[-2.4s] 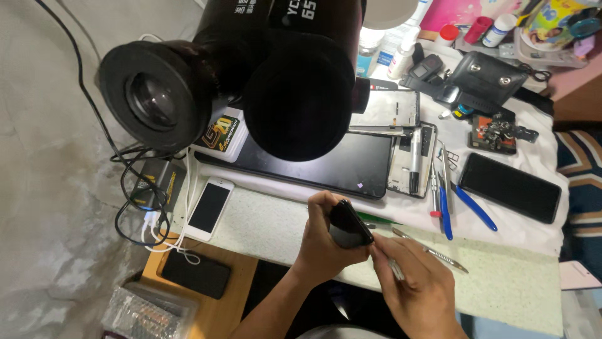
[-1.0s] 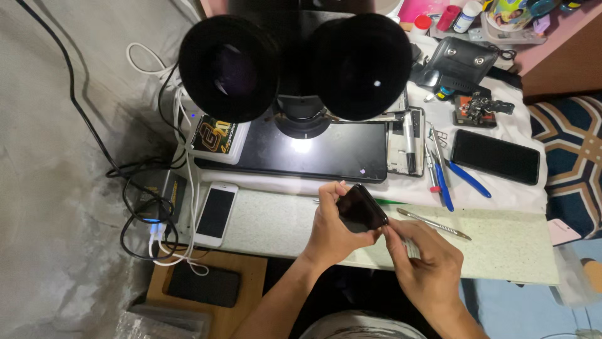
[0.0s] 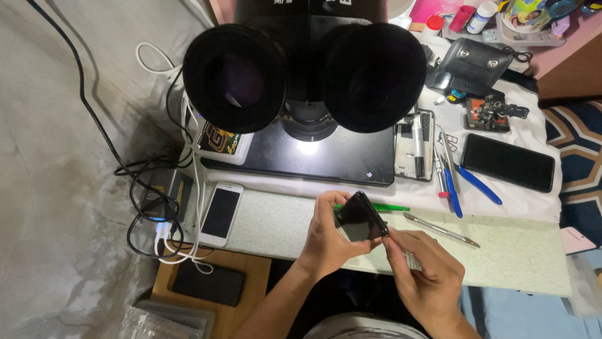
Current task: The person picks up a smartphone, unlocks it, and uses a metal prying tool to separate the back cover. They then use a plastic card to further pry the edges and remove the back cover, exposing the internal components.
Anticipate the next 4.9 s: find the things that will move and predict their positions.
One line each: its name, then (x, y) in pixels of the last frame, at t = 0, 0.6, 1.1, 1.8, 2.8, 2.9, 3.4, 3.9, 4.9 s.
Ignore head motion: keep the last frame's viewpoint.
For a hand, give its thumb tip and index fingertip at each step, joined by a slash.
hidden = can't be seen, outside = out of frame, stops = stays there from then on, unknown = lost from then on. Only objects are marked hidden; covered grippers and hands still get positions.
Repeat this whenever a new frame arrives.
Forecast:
clear plastic card with red print: (409, 257) (412, 257) (413, 255) (413, 252) (417, 248) (418, 248) (412, 247) (405, 248) (389, 249)
left hand: (381, 243)/(347, 203) (374, 244)/(345, 202) (374, 245)/(343, 203) (378, 237)/(353, 186) (383, 236)/(380, 218) (384, 236)/(380, 218) (380, 236)/(379, 216) (378, 240)/(379, 215) (387, 231)/(377, 212)
right hand: (389, 242)/(392, 229) (391, 240)/(393, 227) (392, 239)/(395, 223) (392, 235)/(393, 222) (393, 237)/(393, 223) (393, 237)/(394, 223) (390, 236)/(393, 230) (386, 238)/(388, 232) (374, 244)/(381, 237)

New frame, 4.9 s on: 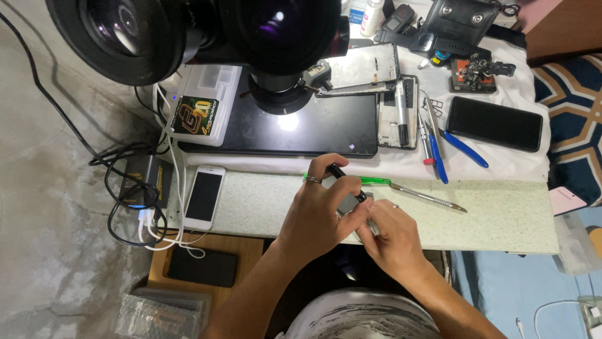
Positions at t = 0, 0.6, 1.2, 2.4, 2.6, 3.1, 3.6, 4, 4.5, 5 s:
black smartphone: (345, 189) (348, 190) (344, 192) (347, 191) (348, 192) (357, 192) (362, 193) (354, 191) (345, 195) (344, 194)
clear plastic card with red print: (373, 225) (377, 226) (405, 194) hidden hidden hidden hidden hidden (409, 210) (409, 210)
left hand: (367, 206)/(355, 187) (369, 206)/(356, 188) (368, 207)/(339, 160) (366, 221)/(327, 156) (363, 221)/(326, 156) (365, 226)/(320, 151) (333, 230)/(294, 179) (290, 190)/(327, 161) (285, 174)/(321, 147) (285, 175)/(332, 147)
right hand: (358, 220)/(363, 213) (362, 224)/(367, 218) (392, 207)/(406, 180) (353, 225)/(349, 164) (353, 226)/(349, 163) (351, 226)/(353, 161) (359, 221)/(382, 159) (352, 213)/(392, 174) (348, 227)/(373, 185) (346, 225)/(372, 184)

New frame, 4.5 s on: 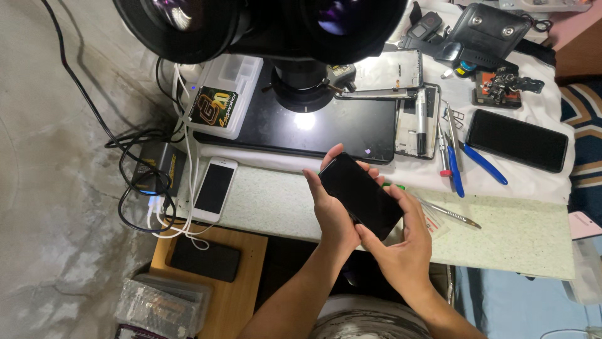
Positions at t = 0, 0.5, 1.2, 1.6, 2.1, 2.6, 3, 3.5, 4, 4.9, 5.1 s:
black smartphone: (361, 197) (360, 195) (358, 195) (352, 193) (352, 191) (354, 191) (355, 192) (356, 194) (355, 193) (342, 198) (341, 199)
left hand: (303, 170)/(340, 146) (302, 171)/(351, 147) (302, 171)/(351, 148) (302, 168)/(349, 148) (299, 163)/(350, 145) (303, 161)/(360, 158) (304, 163)/(359, 161) (305, 167)/(351, 151) (306, 166)/(337, 148) (336, 192)/(334, 177) (336, 195)/(334, 178)
right hand: (361, 228)/(391, 188) (360, 227)/(390, 188) (362, 226)/(389, 187) (379, 216)/(385, 188) (390, 203)/(385, 186) (395, 203)/(388, 187) (396, 202)/(388, 188) (399, 199)/(390, 186) (400, 194)/(386, 182) (384, 208)/(376, 191) (383, 211)/(376, 194)

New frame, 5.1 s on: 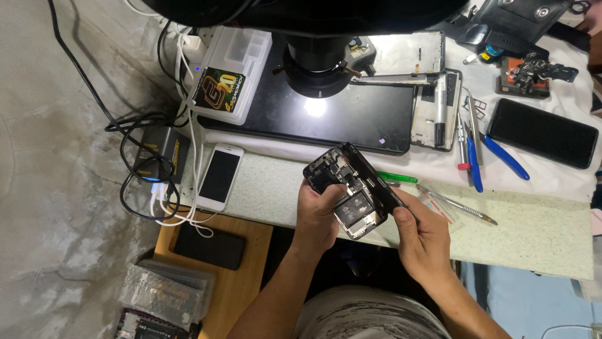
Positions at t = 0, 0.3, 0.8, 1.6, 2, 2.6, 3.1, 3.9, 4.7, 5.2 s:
left hand: (346, 187)/(344, 169) (346, 188)/(345, 174) (349, 189)/(346, 177) (352, 190)/(351, 176) (352, 189)/(347, 173) (352, 187)/(347, 173) (352, 184)/(345, 165) (348, 182)/(344, 167) (354, 185)/(354, 170) (355, 188)/(356, 172)
right hand: (396, 206)/(388, 187) (396, 213)/(388, 193) (400, 213)/(390, 192) (404, 216)/(395, 194) stops

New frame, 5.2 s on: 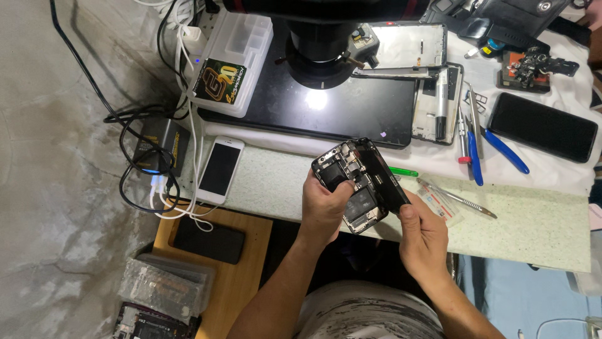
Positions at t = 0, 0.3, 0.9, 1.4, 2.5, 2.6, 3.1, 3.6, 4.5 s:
black smartphone: (357, 186) (358, 185) (358, 181) (357, 186) (345, 197) stops
left hand: (354, 181)/(356, 165) (353, 181)/(359, 161) (308, 150)/(350, 131) (306, 155)/(351, 133) (307, 165)/(346, 142) (305, 164)/(348, 142) stops
right hand: (405, 206)/(392, 185) (403, 207)/(391, 185) (407, 202)/(391, 186) (400, 210)/(390, 189) (336, 246)/(373, 199) (337, 246)/(374, 201) (336, 248)/(375, 202) (336, 248)/(375, 202) (336, 247)/(374, 198)

